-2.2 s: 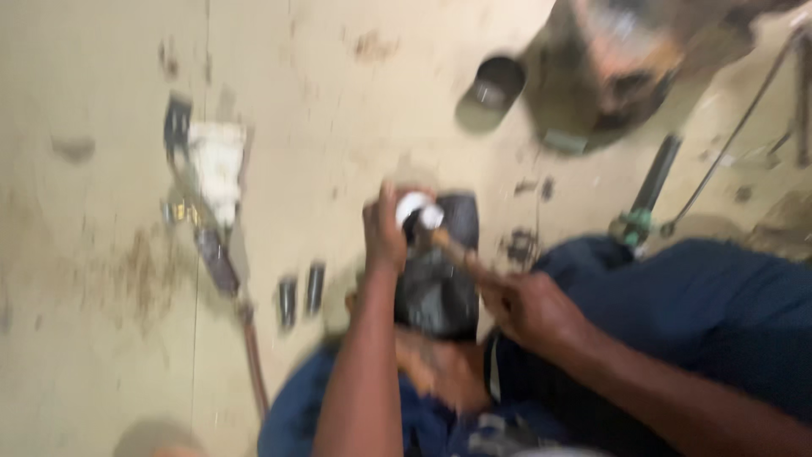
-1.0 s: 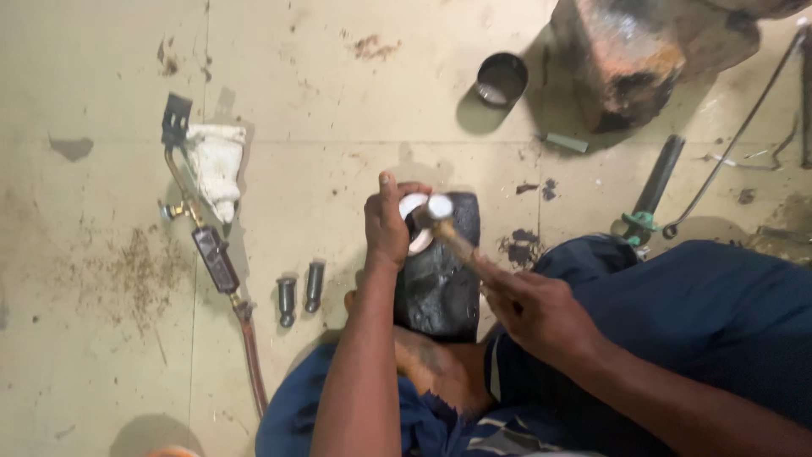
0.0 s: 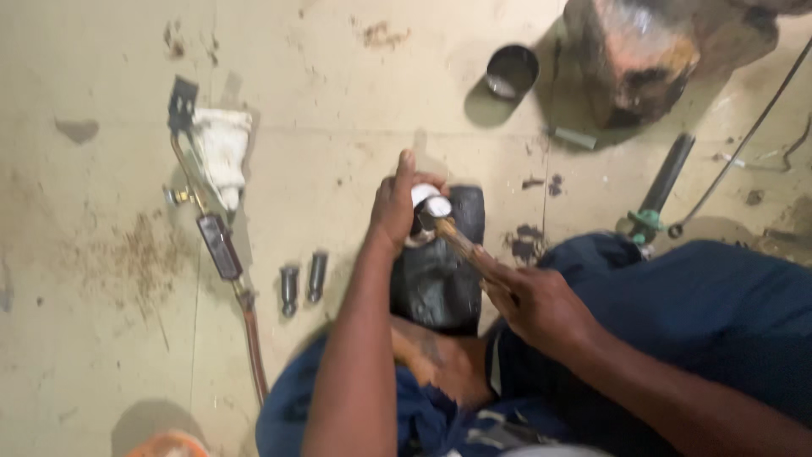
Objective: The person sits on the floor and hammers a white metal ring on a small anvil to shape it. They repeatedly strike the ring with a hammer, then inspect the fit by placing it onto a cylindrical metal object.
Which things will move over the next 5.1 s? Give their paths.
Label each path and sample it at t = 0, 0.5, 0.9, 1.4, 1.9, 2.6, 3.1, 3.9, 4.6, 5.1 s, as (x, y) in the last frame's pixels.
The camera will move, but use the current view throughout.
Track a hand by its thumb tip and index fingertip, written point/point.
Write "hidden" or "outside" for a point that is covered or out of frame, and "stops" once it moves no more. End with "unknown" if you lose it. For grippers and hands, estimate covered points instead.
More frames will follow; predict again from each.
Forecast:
left hand: (399, 143)/(444, 179) (388, 168)/(431, 183) (392, 184)/(428, 183) (399, 152)/(434, 185) (389, 166)/(433, 182) (400, 140)/(441, 182) (387, 161)/(435, 185) (376, 176)/(427, 175) (382, 167)/(434, 186) (384, 184)/(426, 184)

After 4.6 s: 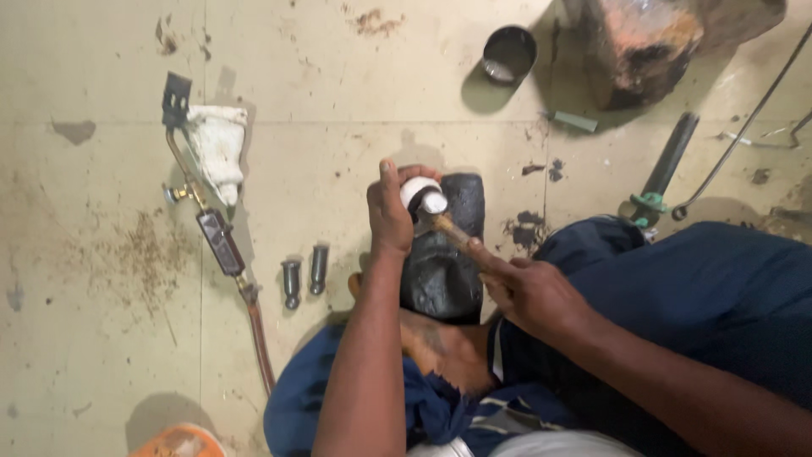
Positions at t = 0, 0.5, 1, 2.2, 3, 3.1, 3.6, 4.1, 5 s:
left hand: (382, 154)/(435, 172) (384, 172)/(426, 171) (390, 137)/(441, 168) (403, 138)/(441, 173) (395, 173)/(434, 171) (391, 178)/(430, 173) (406, 138)/(447, 176) (397, 166)/(437, 171) (385, 158)/(433, 175)

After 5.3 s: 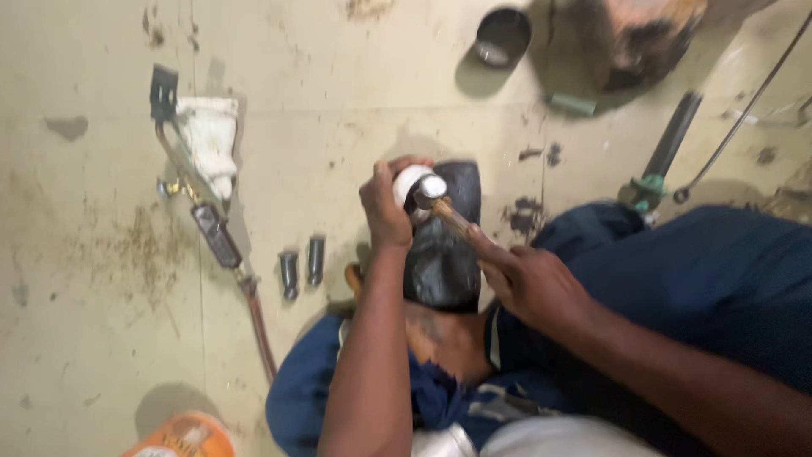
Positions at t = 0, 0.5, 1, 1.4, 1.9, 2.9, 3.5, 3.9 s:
left hand: (377, 156)/(425, 159) (388, 125)/(437, 164) (375, 148)/(429, 161) (375, 156)/(421, 157) (373, 135)/(425, 146) (374, 138)/(421, 136) (380, 141)/(431, 167) (383, 161)/(425, 162)

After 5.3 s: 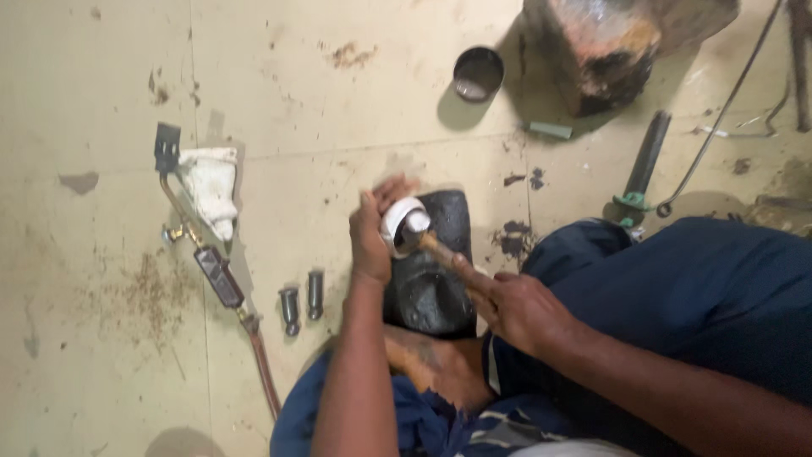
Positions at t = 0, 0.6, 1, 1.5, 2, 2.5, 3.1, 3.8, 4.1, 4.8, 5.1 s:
wooden-handled hammer: (459, 265) (468, 259) (460, 265) (502, 334) (514, 357) stops
white metal ring: (403, 227) (404, 226) (404, 222) (398, 269) outside outside outside outside outside outside outside
left hand: (358, 180)/(405, 174) (370, 192)/(415, 193) (373, 198)/(410, 190) (347, 235)/(382, 220) (418, 455)/(494, 400) outside outside/(487, 447) outside outside outside outside
right hand: (475, 300)/(455, 252) (475, 295)/(462, 248) (471, 299)/(454, 254) (514, 374)/(502, 322) outside outside outside outside outside outside outside

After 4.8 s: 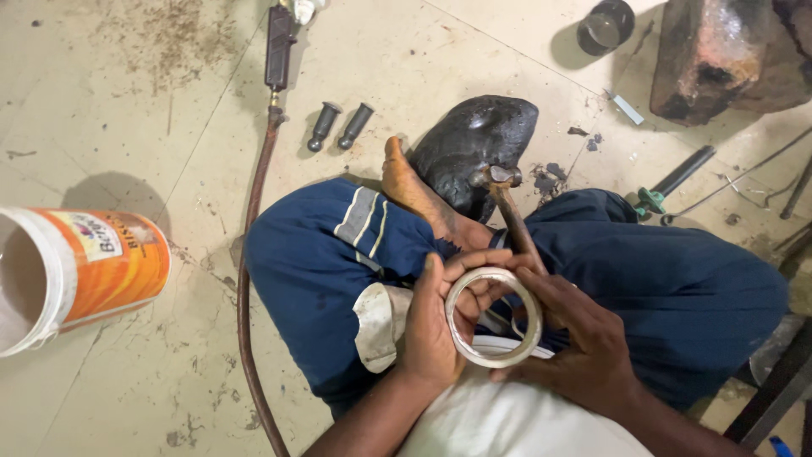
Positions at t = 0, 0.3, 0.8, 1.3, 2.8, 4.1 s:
white metal ring: (494, 317) (485, 326) (499, 345) (518, 335) (518, 339) (506, 318)
white metal cylinder: (390, 325) (390, 325) (390, 325) (390, 325) (454, 360) (443, 343)
left hand: (423, 254)/(502, 255) (411, 239)/(494, 272) (430, 238)/(525, 274) (471, 257)/(523, 275) (447, 383)/(437, 311) (416, 353)/(423, 295)
right hand: (497, 375)/(525, 270) (519, 363)/(531, 301) (529, 399)/(529, 326) (572, 367)/(550, 348) (538, 407)/(509, 305) (524, 378)/(498, 264)

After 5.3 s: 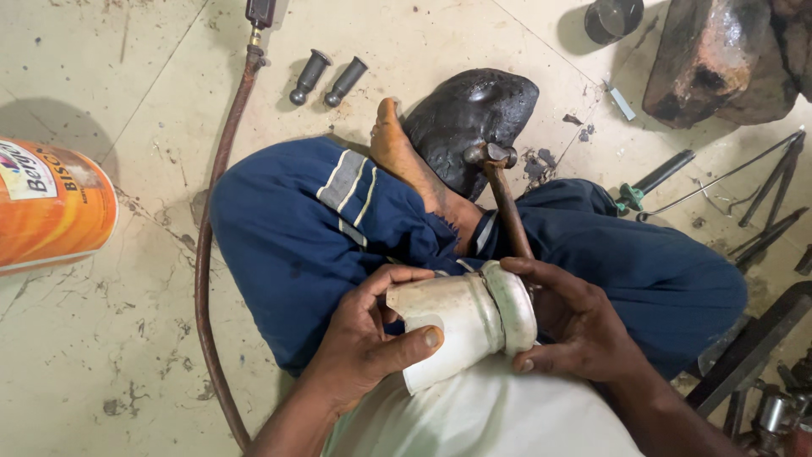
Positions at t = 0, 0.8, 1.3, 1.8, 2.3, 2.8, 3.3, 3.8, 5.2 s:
white metal ring: (510, 308) (515, 311) (517, 321) (519, 330) (518, 327) (520, 324) (481, 340) (475, 340) (439, 238)
white metal cylinder: (447, 329) (451, 330) (451, 338) (452, 347) (450, 342) (452, 330) (422, 326) (426, 334) (425, 301)
left hand: (437, 341)/(433, 286) (443, 341)/(442, 283) (443, 357)/(443, 290) (445, 369)/(453, 297) (447, 368)/(453, 294) (443, 373)/(452, 282) (435, 397)/(445, 276) (450, 392)/(456, 286) (439, 296)/(431, 242)
right hand: (522, 371)/(507, 264) (533, 375)/(517, 272) (532, 383)/(520, 280) (537, 396)/(523, 290) (534, 391)/(522, 289) (528, 402)/(517, 280) (484, 404)/(507, 246) (472, 408)/(494, 262) (463, 281)/(447, 220)

